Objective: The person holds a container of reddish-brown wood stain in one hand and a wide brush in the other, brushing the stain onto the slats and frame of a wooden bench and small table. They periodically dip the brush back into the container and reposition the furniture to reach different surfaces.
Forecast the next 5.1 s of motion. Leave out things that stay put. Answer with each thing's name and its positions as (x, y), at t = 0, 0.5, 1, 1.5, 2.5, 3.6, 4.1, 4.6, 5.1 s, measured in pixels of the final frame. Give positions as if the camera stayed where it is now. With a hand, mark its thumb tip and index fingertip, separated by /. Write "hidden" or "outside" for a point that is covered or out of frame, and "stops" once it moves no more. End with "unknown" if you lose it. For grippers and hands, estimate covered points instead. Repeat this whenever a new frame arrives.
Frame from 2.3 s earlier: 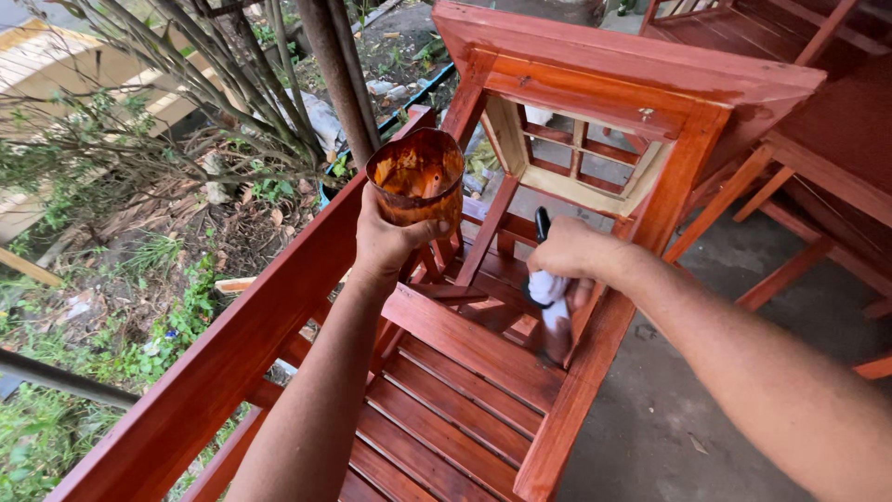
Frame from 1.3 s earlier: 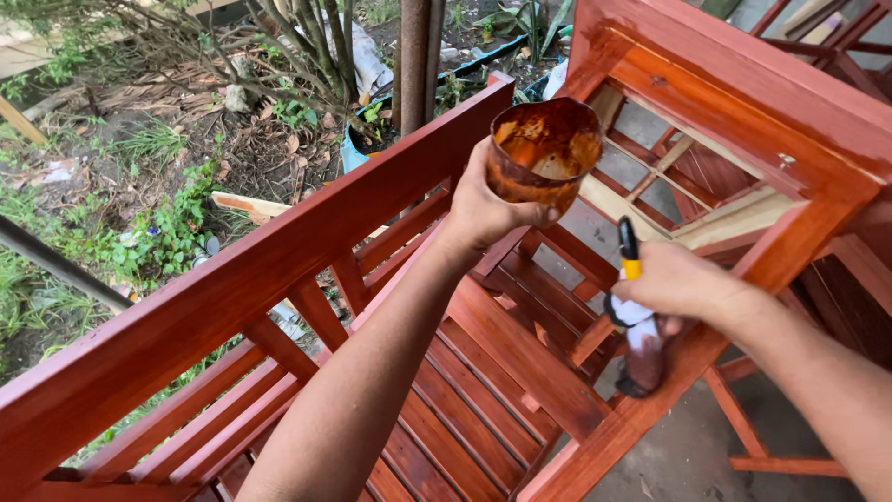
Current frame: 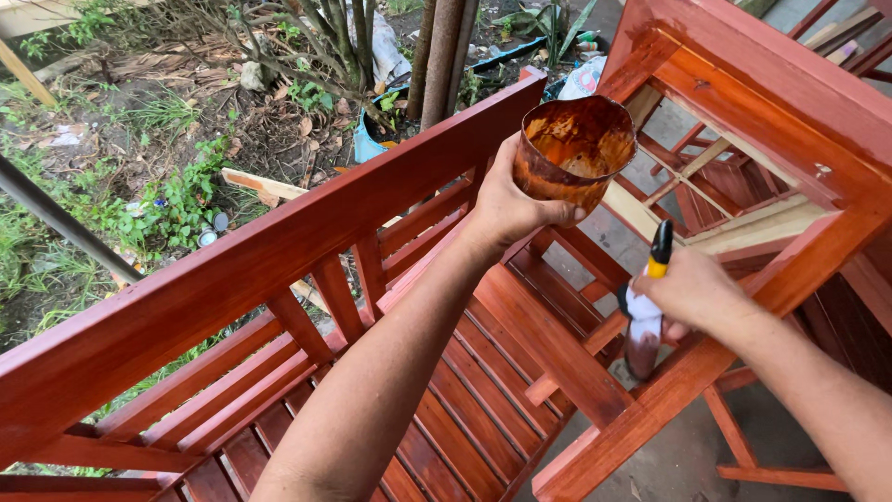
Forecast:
stain-coated plastic cup: (573, 151) (590, 151) (583, 155) (601, 152) (596, 148) (601, 155) (597, 158) (586, 160) (593, 163)
wide brush with black and yellow handle: (645, 307) (654, 285) (700, 261) (651, 306) (755, 213) (633, 322) (770, 198) (709, 244) (642, 319)
left hand: (580, 213)/(539, 129) (597, 213)/(558, 130) (591, 217)/(550, 129) (607, 213)/(570, 128) (607, 210)/(573, 126) (614, 221)/(580, 136) (609, 220)/(568, 138) (594, 222)/(552, 136) (600, 225)/(559, 140)
right hand: (636, 283)/(645, 295) (646, 265)/(655, 279) (690, 237)/(708, 251) (642, 281)/(651, 273) (713, 230)/(703, 225) (625, 302)/(634, 306) (753, 179)/(757, 173) (683, 225)/(705, 219) (630, 299)/(632, 300)

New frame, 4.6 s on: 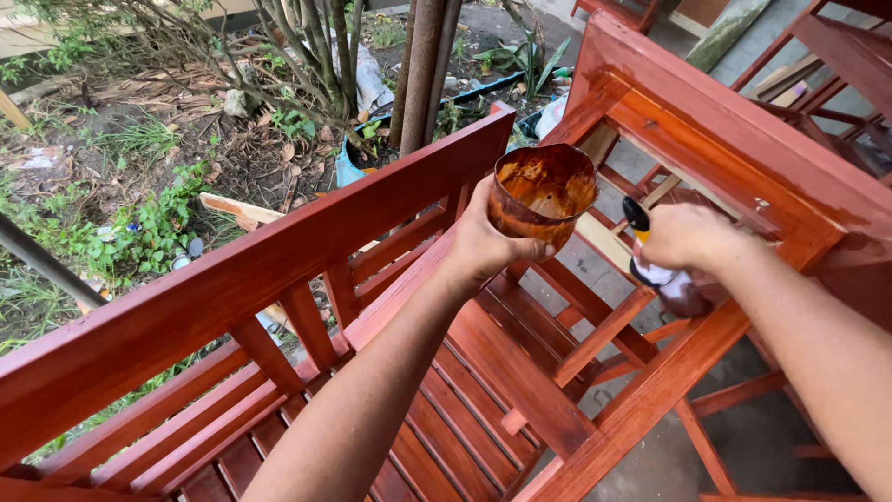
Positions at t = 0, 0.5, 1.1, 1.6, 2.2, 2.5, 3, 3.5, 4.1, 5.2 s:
stain-coated plastic cup: (542, 194) (549, 197) (589, 253) (614, 314) (597, 320) (578, 343) (460, 338) (423, 317) (407, 306) (421, 312)
wide brush with black and yellow handle: (662, 272) (601, 344) (758, 222) (715, 343) (696, 395) (721, 299) (605, 318) (553, 399) (494, 475) (481, 496)
left hand: (550, 251)/(512, 171) (555, 254)/(519, 174) (582, 307)/(564, 213) (600, 368)/(605, 258) (594, 387)/(595, 282) (558, 409)/(570, 292) (431, 391)/(445, 294) (401, 381)/(405, 274) (390, 373)/(385, 268) (403, 385)/(399, 267)
right hand: (637, 254)/(658, 248) (589, 325)/(592, 326) (751, 225)/(761, 208) (718, 374)/(705, 357) (701, 416)/(688, 410) (778, 268)/(775, 252) (630, 287)/(625, 279) (541, 382)/(543, 371) (444, 468)/(449, 471) outside

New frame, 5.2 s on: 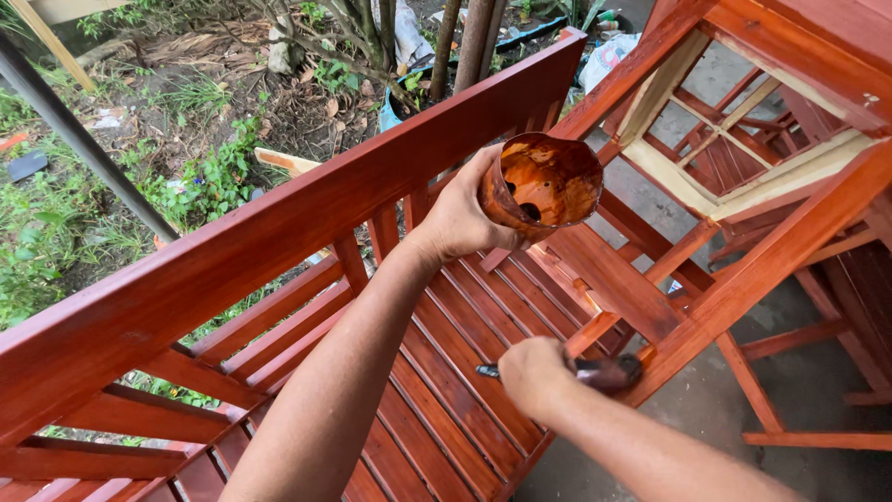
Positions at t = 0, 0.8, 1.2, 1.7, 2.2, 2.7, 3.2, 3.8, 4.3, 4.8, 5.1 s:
stain-coated plastic cup: (542, 187) (573, 188) (532, 184) (524, 193) (539, 189) (525, 183) (551, 179) (666, 180) (759, 162) (828, 128) (852, 121)
wide brush with black and yellow handle: (569, 372) (550, 360) (550, 324) (576, 349) (580, 326) (589, 345) (536, 370) (662, 388) (824, 281) outside outside
left hand: (527, 249)/(520, 151) (547, 251)/(544, 151) (515, 248)/(504, 151) (506, 256)/(497, 162) (521, 253)/(511, 156) (511, 245)/(499, 148) (535, 243)/(527, 143) (638, 246)/(652, 141) (728, 226)/(743, 114) (798, 201)/(805, 80) (825, 192)/(825, 70)
right hand: (530, 383)/(536, 380) (521, 361)/(521, 362) (531, 314)/(544, 296) (568, 330)/(580, 330) (568, 315)/(578, 307) (555, 349)/(558, 345) (526, 366)/(527, 355) (672, 385)/(677, 378) (838, 281)/(845, 270) outside outside

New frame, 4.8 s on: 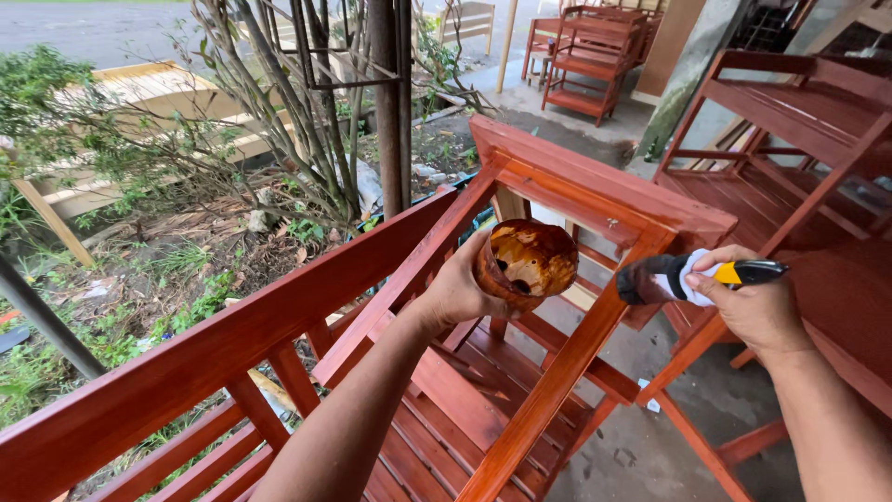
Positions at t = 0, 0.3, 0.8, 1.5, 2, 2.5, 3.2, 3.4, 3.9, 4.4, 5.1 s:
stain-coated plastic cup: (525, 262) (541, 255) (544, 269) (487, 319) (471, 348) (457, 363) (443, 355) (440, 351) (413, 337) (341, 291) (305, 270)
wide brush with black and yellow handle: (686, 278) (698, 254) (661, 265) (511, 463) outside outside outside outside outside (446, 423) (362, 324)
left hand: (516, 317)/(508, 231) (535, 308)/(520, 223) (533, 322)/(525, 241) (470, 373)/(469, 283) (454, 411)/(454, 308) (443, 431)/(443, 326) (431, 423)/(429, 319) (428, 420)/(424, 316) (403, 400)/(400, 300) (344, 344)/(327, 265) (315, 316)/(282, 248)
right hand: (690, 278)/(699, 272) (702, 262)/(701, 253) (663, 275)/(660, 264) (518, 487)/(501, 476) outside outside outside outside outside (460, 450)/(443, 441) (382, 329)/(364, 330)

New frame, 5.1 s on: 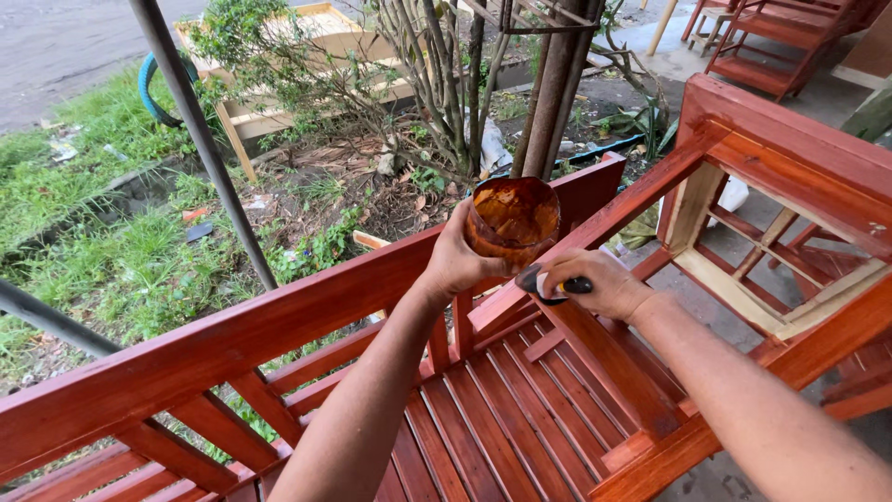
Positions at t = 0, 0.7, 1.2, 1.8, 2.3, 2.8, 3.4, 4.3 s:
stain-coated plastic cup: (513, 220) (570, 249) (563, 255) (518, 218) (506, 224) (562, 233) (522, 218) (529, 170)
wide brush with black and yellow handle: (549, 284) (632, 395) (721, 434) (597, 283) (553, 260) (659, 382) (611, 334) (641, 198)
left hand: (519, 267)/(491, 194) (565, 301)/(550, 219) (564, 307)/(546, 226) (527, 265)/(499, 196) (514, 267)/(485, 200) (561, 287)/(546, 206) (524, 269)/(509, 194) (534, 214)/(518, 150)
right hand: (568, 293)/(551, 291) (653, 416)/(642, 421) (734, 457)/(725, 446) (606, 291)/(592, 281) (557, 271)/(550, 266) (671, 401)/(667, 396) (610, 341)/(609, 328) (642, 194)/(650, 184)

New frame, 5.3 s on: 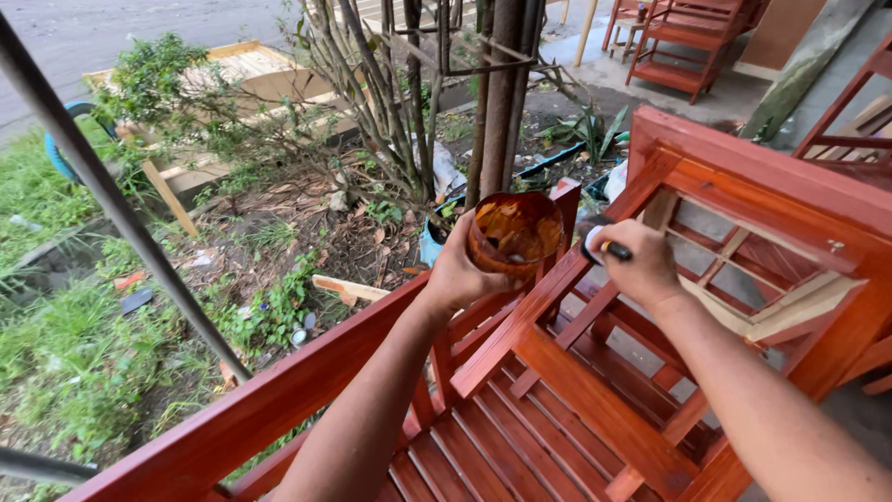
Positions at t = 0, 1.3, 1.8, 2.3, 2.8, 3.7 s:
stain-coated plastic cup: (514, 234) (497, 280) (485, 279) (489, 286) (495, 282) (553, 290)
wide brush with black and yellow handle: (599, 241) (530, 417) (504, 418) (492, 454) (490, 484) outside
left hand: (520, 282)/(496, 210) (504, 335)/(475, 249) (494, 334)/(462, 249) (496, 342)/(468, 257) (504, 344)/(475, 257) (560, 355)/(535, 267)
right hand: (596, 248)/(591, 245) (523, 418)/(527, 410) (495, 427)/(498, 421) (488, 461)/(491, 455) (486, 491)/(472, 478) outside

